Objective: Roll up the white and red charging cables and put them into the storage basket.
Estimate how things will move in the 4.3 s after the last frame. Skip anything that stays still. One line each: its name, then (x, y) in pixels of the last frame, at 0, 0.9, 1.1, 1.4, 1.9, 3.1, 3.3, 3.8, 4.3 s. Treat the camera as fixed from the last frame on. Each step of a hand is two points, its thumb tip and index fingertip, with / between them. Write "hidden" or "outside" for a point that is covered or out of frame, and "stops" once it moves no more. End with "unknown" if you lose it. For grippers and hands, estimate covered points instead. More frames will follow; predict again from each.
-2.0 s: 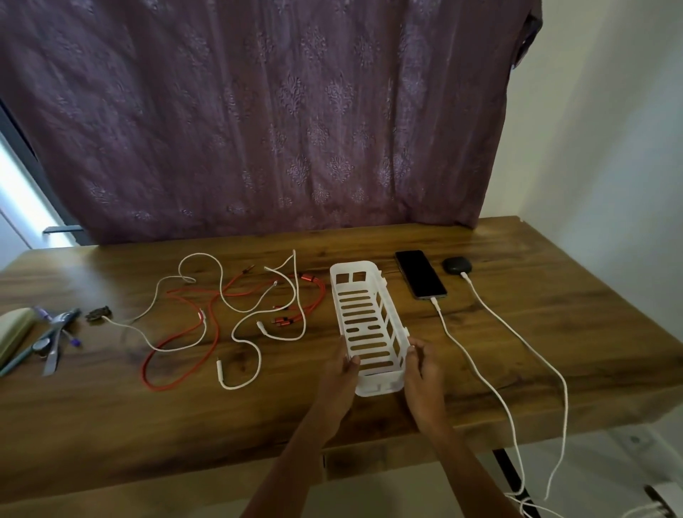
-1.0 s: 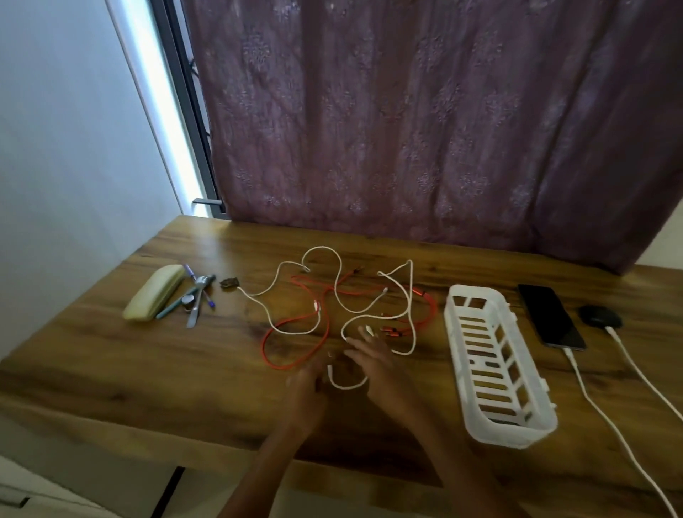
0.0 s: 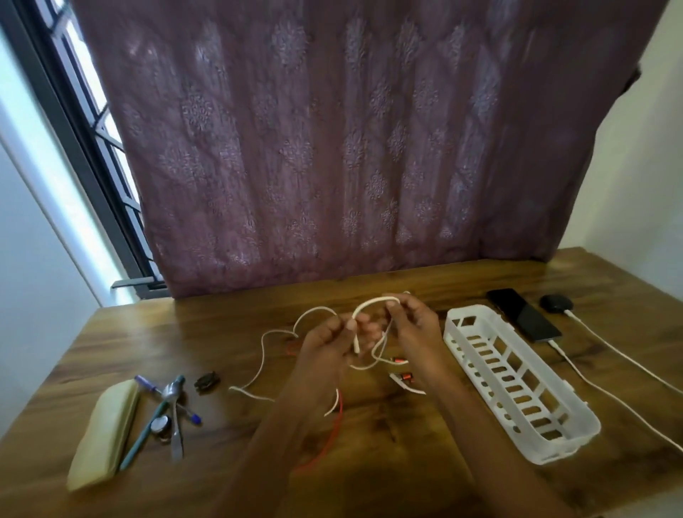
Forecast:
thick white charging cable: (379, 326) (382, 216) (390, 194) (402, 177) (385, 158) (416, 178) (412, 173) (340, 157) (354, 168)
left hand: (353, 321)/(370, 322) (355, 130)/(359, 119) (378, 136)/(394, 127) (395, 163)/(425, 156) (376, 123)/(395, 114) (421, 143)/(443, 145) (409, 135)/(434, 133) (329, 104)/(349, 100) (363, 156)/(377, 159)
right hand: (389, 301)/(380, 303) (413, 213)/(402, 216) (425, 172)/(413, 174) (429, 110)/(422, 113) (399, 170)/(385, 184) (440, 82)/(429, 100) (431, 95)/(436, 136) (385, 200)/(380, 224) (395, 170)/(384, 153)

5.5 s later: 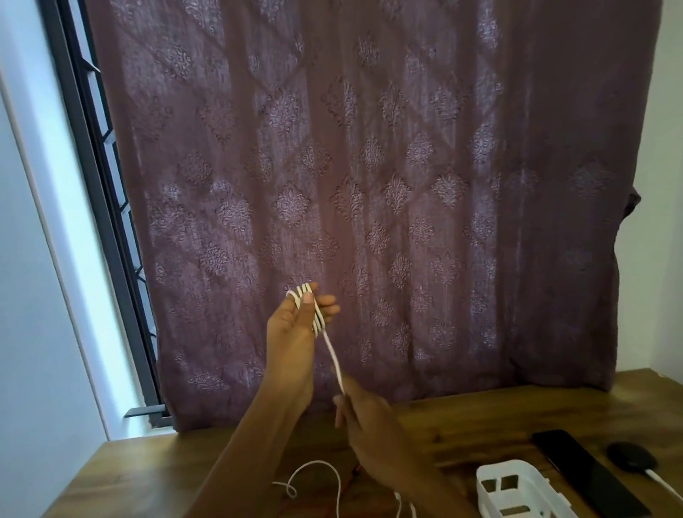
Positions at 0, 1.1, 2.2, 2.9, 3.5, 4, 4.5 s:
thick white charging cable: (312, 310) (362, 353) (361, 366) (361, 368) (350, 367) (373, 378) (374, 376)
left hand: (311, 295)/(324, 287) (337, 318)/(355, 339) (336, 333)/(359, 353) (333, 338)/(352, 355) (322, 340)/(343, 356) (354, 346)/(367, 341) (362, 354)/(373, 343)
right hand: (334, 393)/(319, 377) (373, 327)/(358, 337) (362, 373)/(374, 345) (373, 350)/(388, 378) (385, 352)/(366, 356) (394, 353)/(373, 360) (389, 347)/(381, 339)

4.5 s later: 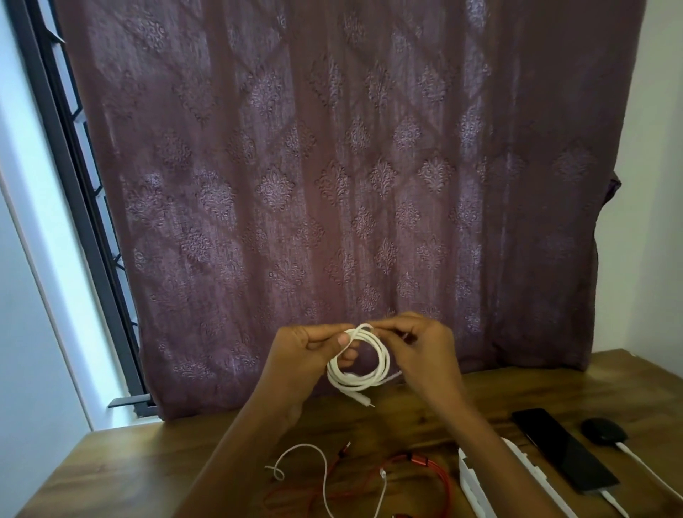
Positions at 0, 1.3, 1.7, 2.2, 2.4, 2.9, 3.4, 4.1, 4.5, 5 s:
thick white charging cable: (359, 359) (354, 359) (342, 345) (340, 350) (338, 347) (363, 366) (364, 369) (361, 356) (353, 351) (359, 359)
left hand: (346, 338)/(357, 327) (354, 333)/(364, 327) (342, 319)/(344, 311) (335, 328)/(341, 314) (325, 326)/(328, 315) (354, 342)/(364, 327) (351, 348)/(361, 337) (342, 339)/(349, 323) (335, 335)/(338, 317) (340, 348)/(341, 331)
right hand: (373, 330)/(366, 323) (358, 347)/(363, 323) (363, 335)/(354, 339) (371, 319)/(376, 341) (378, 328)/(382, 348) (387, 327)/(374, 340) (383, 325)/(376, 329) (378, 343)/(368, 339) (361, 351)/(356, 343) (370, 351)/(347, 344)

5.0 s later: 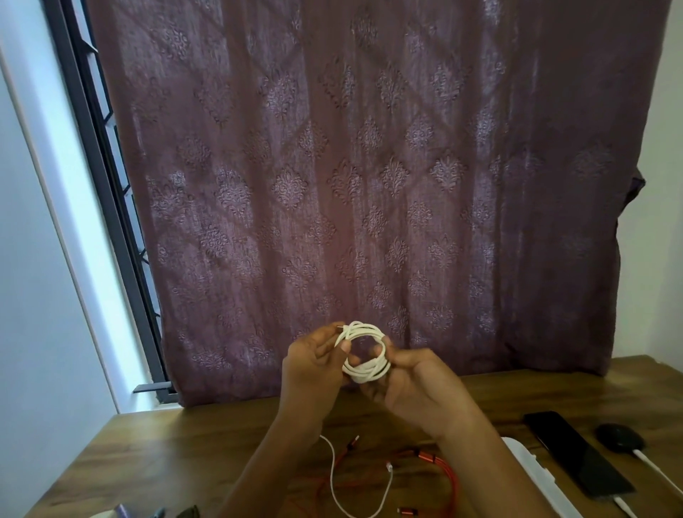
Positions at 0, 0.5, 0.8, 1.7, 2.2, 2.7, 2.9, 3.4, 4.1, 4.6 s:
thick white charging cable: (364, 352) (352, 341) (344, 341) (347, 334) (347, 338) (356, 343) (377, 359) (538, 505) outside outside
left hand: (346, 341)/(347, 326) (335, 332)/(333, 312) (327, 332)/(331, 311) (330, 332)/(330, 308) (326, 337)/(328, 318) (339, 340)/(336, 321) (361, 357)/(359, 340) (500, 498)/(499, 481) outside outside
right hand: (374, 345)/(353, 338) (359, 345)/(360, 359) (364, 346)/(365, 351) (354, 345)/(364, 335) (355, 339)/(373, 328) (366, 349)/(371, 343) (393, 367)/(395, 358) (554, 513)/(564, 512) outside outside

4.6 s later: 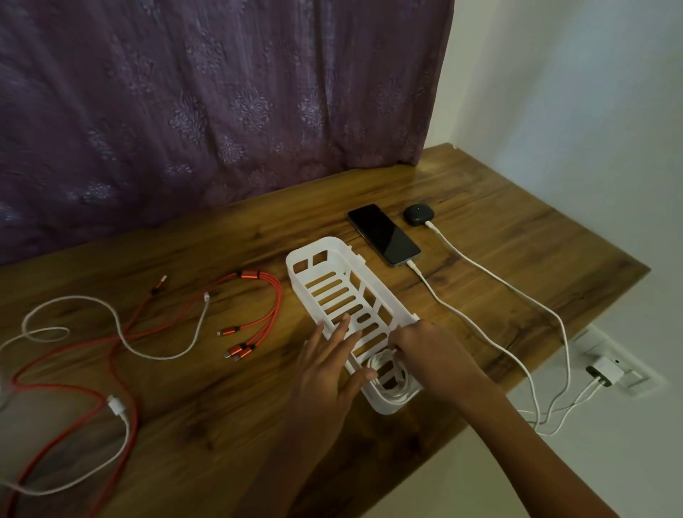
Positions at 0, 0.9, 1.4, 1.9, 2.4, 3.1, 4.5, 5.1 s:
thin white charging cable: (75, 331) (75, 331) outside outside outside outside outside outside
left hand: (380, 371)/(365, 325) (95, 433)/(61, 400) (92, 428)/(71, 374) (109, 314)/(138, 298) (38, 215)/(98, 228) outside outside outside/(49, 134)
right hand: (386, 355)/(380, 332) (166, 355)/(157, 337) (172, 362)/(156, 362) (118, 204)/(94, 200) (93, 167)/(62, 148) (33, 217)/(22, 206) (79, 216)/(76, 207) outside

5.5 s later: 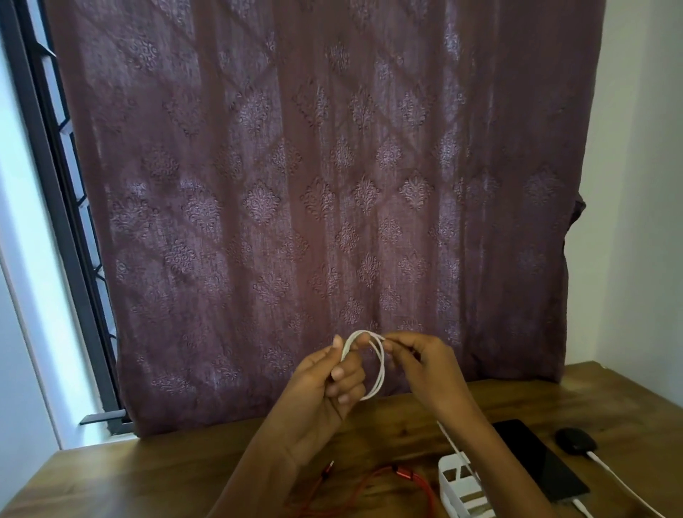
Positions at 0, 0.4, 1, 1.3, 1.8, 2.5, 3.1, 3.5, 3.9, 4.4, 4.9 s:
thin white charging cable: (364, 364) (336, 353) (360, 364) (371, 375) (357, 357) (332, 357) (366, 386) (352, 383) (354, 388) (348, 376) (355, 383)
left hand: (345, 336)/(374, 339) (323, 325)/(345, 322) (356, 343)/(369, 372) (359, 344)/(382, 367) (328, 330)/(360, 332) (334, 357)/(353, 349) (352, 360)/(375, 379) (335, 350)/(352, 377) (331, 357)/(345, 383) (320, 352)/(343, 367) (324, 359)/(340, 387)
right hand: (381, 344)/(369, 341) (355, 401)/(346, 369) (357, 368)/(360, 359) (372, 343)/(367, 338) (383, 350)/(369, 339) (345, 399)/(334, 402) (369, 344)/(353, 340) (352, 372)/(340, 358) (360, 384)/(361, 348) (361, 378)/(367, 370) (376, 362)/(392, 385)

